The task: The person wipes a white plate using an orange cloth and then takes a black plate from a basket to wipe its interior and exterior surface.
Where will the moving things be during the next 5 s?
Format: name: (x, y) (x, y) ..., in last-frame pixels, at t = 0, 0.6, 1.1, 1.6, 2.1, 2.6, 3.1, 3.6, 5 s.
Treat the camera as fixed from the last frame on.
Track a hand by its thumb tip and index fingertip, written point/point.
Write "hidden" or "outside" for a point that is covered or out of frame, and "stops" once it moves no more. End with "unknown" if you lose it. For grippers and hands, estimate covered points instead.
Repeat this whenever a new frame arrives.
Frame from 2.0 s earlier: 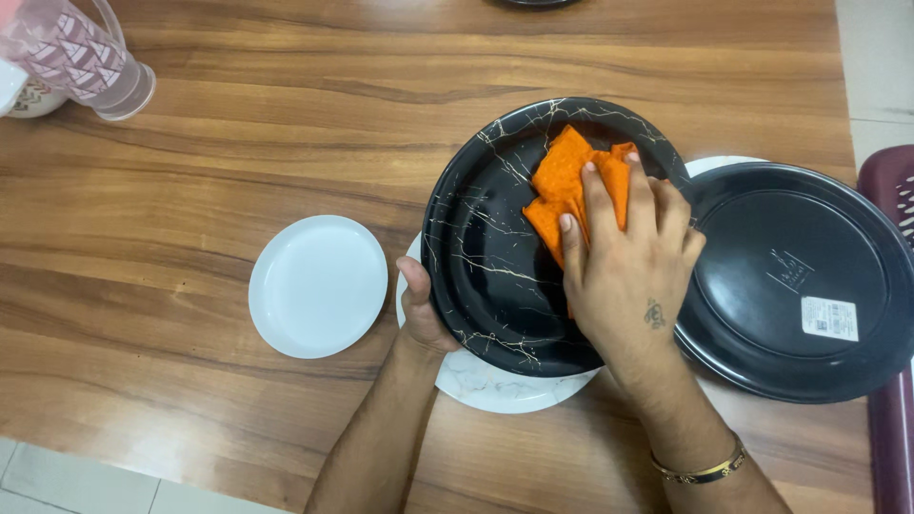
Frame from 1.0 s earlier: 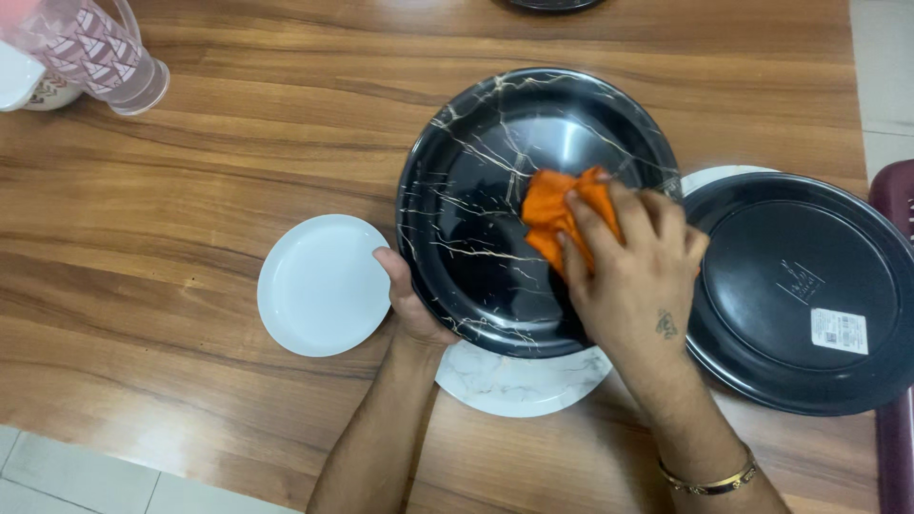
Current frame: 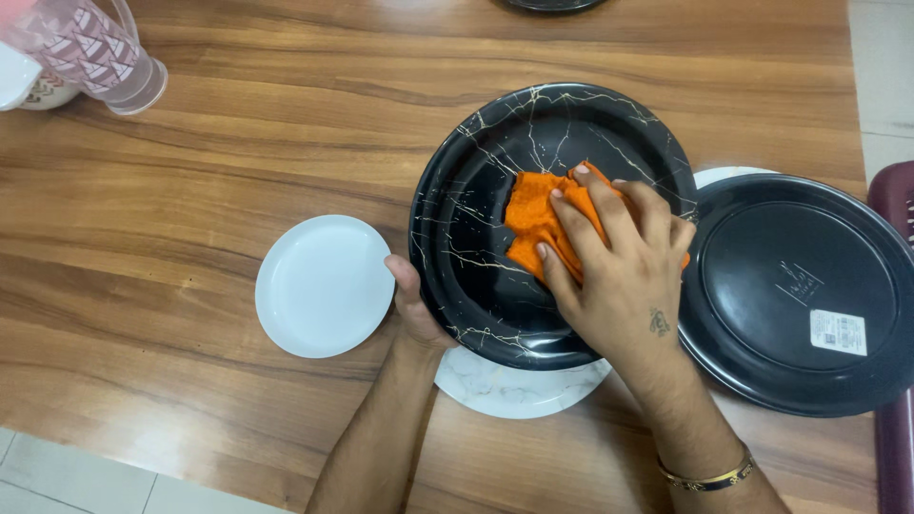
black plate with gold marble veins: (553, 226) (564, 238) (574, 246) (575, 253) (575, 252) (558, 229) (539, 210) (515, 202) (512, 202)
orange cloth: (557, 223) (554, 229) (562, 240) (562, 247) (561, 246) (560, 218) (471, 271) (478, 258) (490, 251)
left hand: (390, 262)/(482, 230) (407, 270)/(488, 241) (432, 287)/(507, 270) (437, 290)/(505, 278) (434, 289)/(504, 270) (415, 271)/(501, 236) (385, 252)/(480, 232) (370, 255)/(456, 209) (380, 248)/(455, 203)
right hand: (547, 244)/(562, 200) (540, 259)/(569, 208) (549, 267)/(580, 215) (548, 263)/(588, 220) (550, 264)/(583, 219) (558, 223)/(602, 188) (479, 300)/(471, 265) (482, 289)/(479, 256) (486, 288)/(525, 225)

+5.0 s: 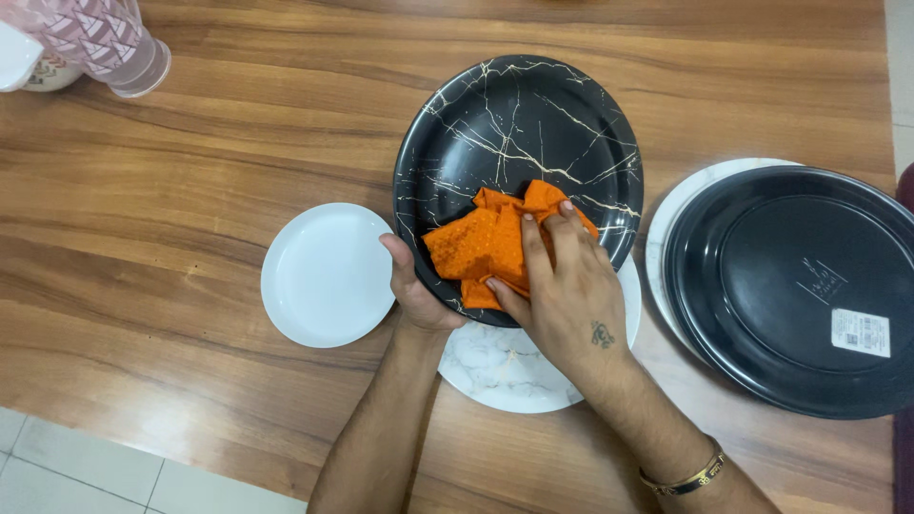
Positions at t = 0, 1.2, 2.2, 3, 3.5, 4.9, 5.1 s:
black plate with gold marble veins: (518, 193) (543, 214) (533, 214) (541, 210) (530, 203) (570, 236) (538, 214)
orange cloth: (496, 243) (533, 217) (523, 214) (543, 217) (542, 196) (615, 149) (612, 154)
left hand: (382, 239)/(460, 193) (411, 225)/(491, 205) (411, 228)/(490, 202) (420, 232)/(500, 211) (402, 231)/(477, 200) (415, 247)/(493, 225) (382, 248)/(465, 216)
right hand: (491, 281)/(532, 217) (570, 236)/(573, 163) (523, 259)/(522, 238) (559, 228)/(578, 205) (552, 231)/(544, 203) (585, 213)/(602, 149) (582, 219)/(604, 153)

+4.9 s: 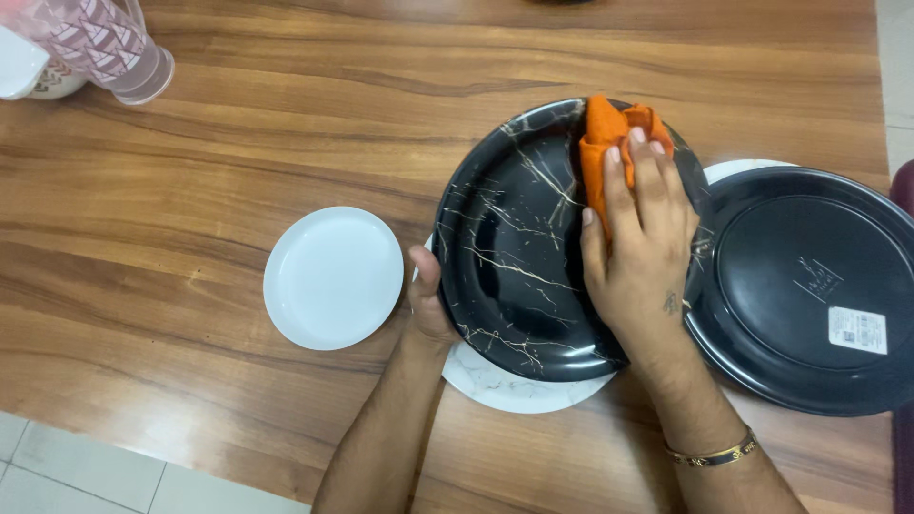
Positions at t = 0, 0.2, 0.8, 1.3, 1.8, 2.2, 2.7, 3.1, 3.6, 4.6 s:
black plate with gold marble veins: (571, 240) (540, 218) (525, 192) (496, 193) (559, 224) (528, 211) (542, 224) (533, 228) (533, 232) (524, 336)
orange cloth: (617, 154) (613, 160) (459, 257) (557, 200) (471, 263) (578, 181) (427, 223) (588, 134) (577, 167) (587, 266)
left hand: (418, 251)/(495, 229) (386, 252)/(468, 220) (368, 250)/(454, 219) (344, 249)/(413, 207) (388, 243)/(484, 226) (373, 249)/(448, 214) (374, 253)/(446, 205) (379, 250)/(464, 215) (378, 238)/(457, 209) (360, 347)/(440, 285)
right hand: (587, 217)/(604, 154) (583, 223)/(606, 158) (487, 307)/(447, 268) (586, 253)/(549, 216) (501, 305)/(465, 277) (588, 238)/(560, 197) (440, 270)/(408, 235) (568, 189)/(570, 139) (562, 226)/(571, 171) (579, 318)/(586, 267)

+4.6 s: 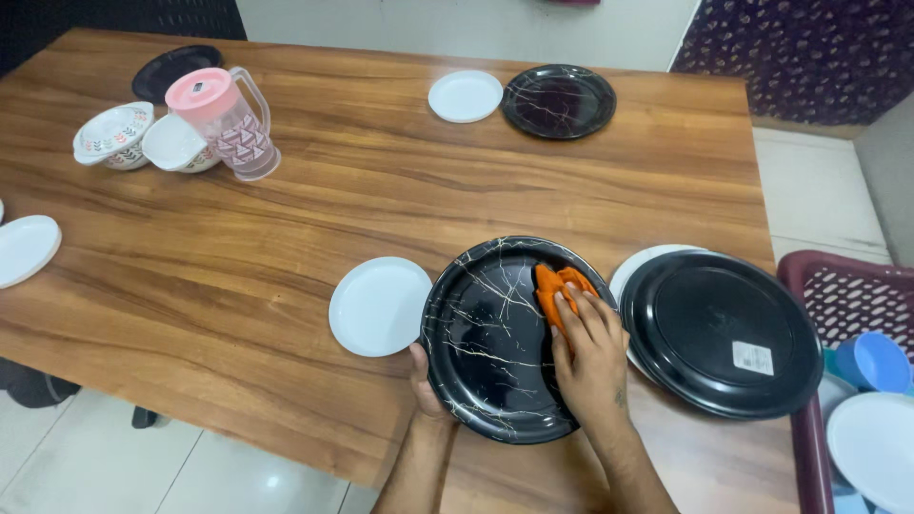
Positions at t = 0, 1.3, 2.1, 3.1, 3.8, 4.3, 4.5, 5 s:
orange cloth: (563, 291) (560, 306) (571, 316) (567, 300) stops
left hand: (411, 339)/(464, 306) (433, 353)/(484, 333) (437, 349)/(491, 333) (432, 349)/(487, 338) (445, 342)/(500, 333) (444, 337)/(500, 330) (447, 345)/(500, 336) (448, 332)/(502, 326)
right hand: (558, 326)/(562, 291) (562, 345)/(560, 309) (568, 348)/(571, 316) (565, 340)/(568, 304) stops

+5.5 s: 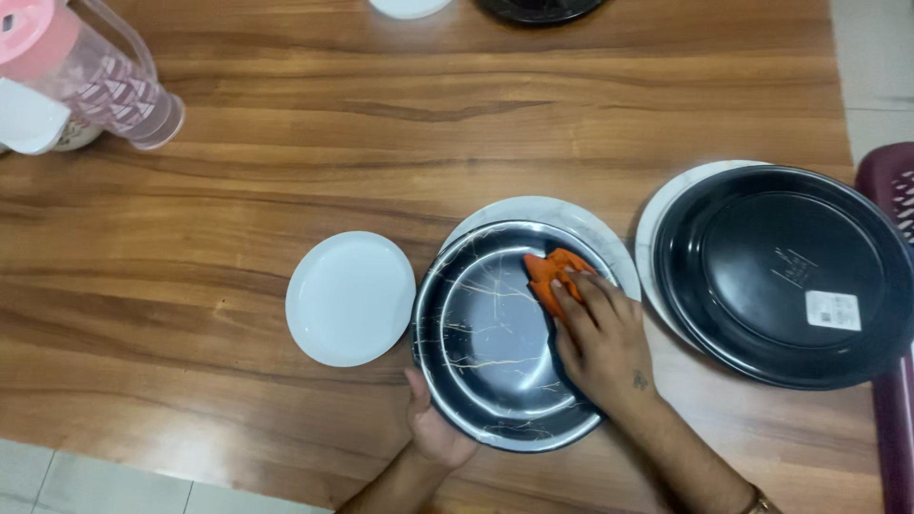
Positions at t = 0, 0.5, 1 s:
black plate with gold marble veins: (517, 336) (514, 338) (554, 311)
orange cloth: (557, 280) (561, 285) (581, 305)
left hand: (406, 368)/(474, 340) (401, 366)/(467, 341) (448, 332)/(495, 304)
right hand: (563, 324)/(560, 281) (562, 330)/(561, 288) (581, 356)/(579, 317)

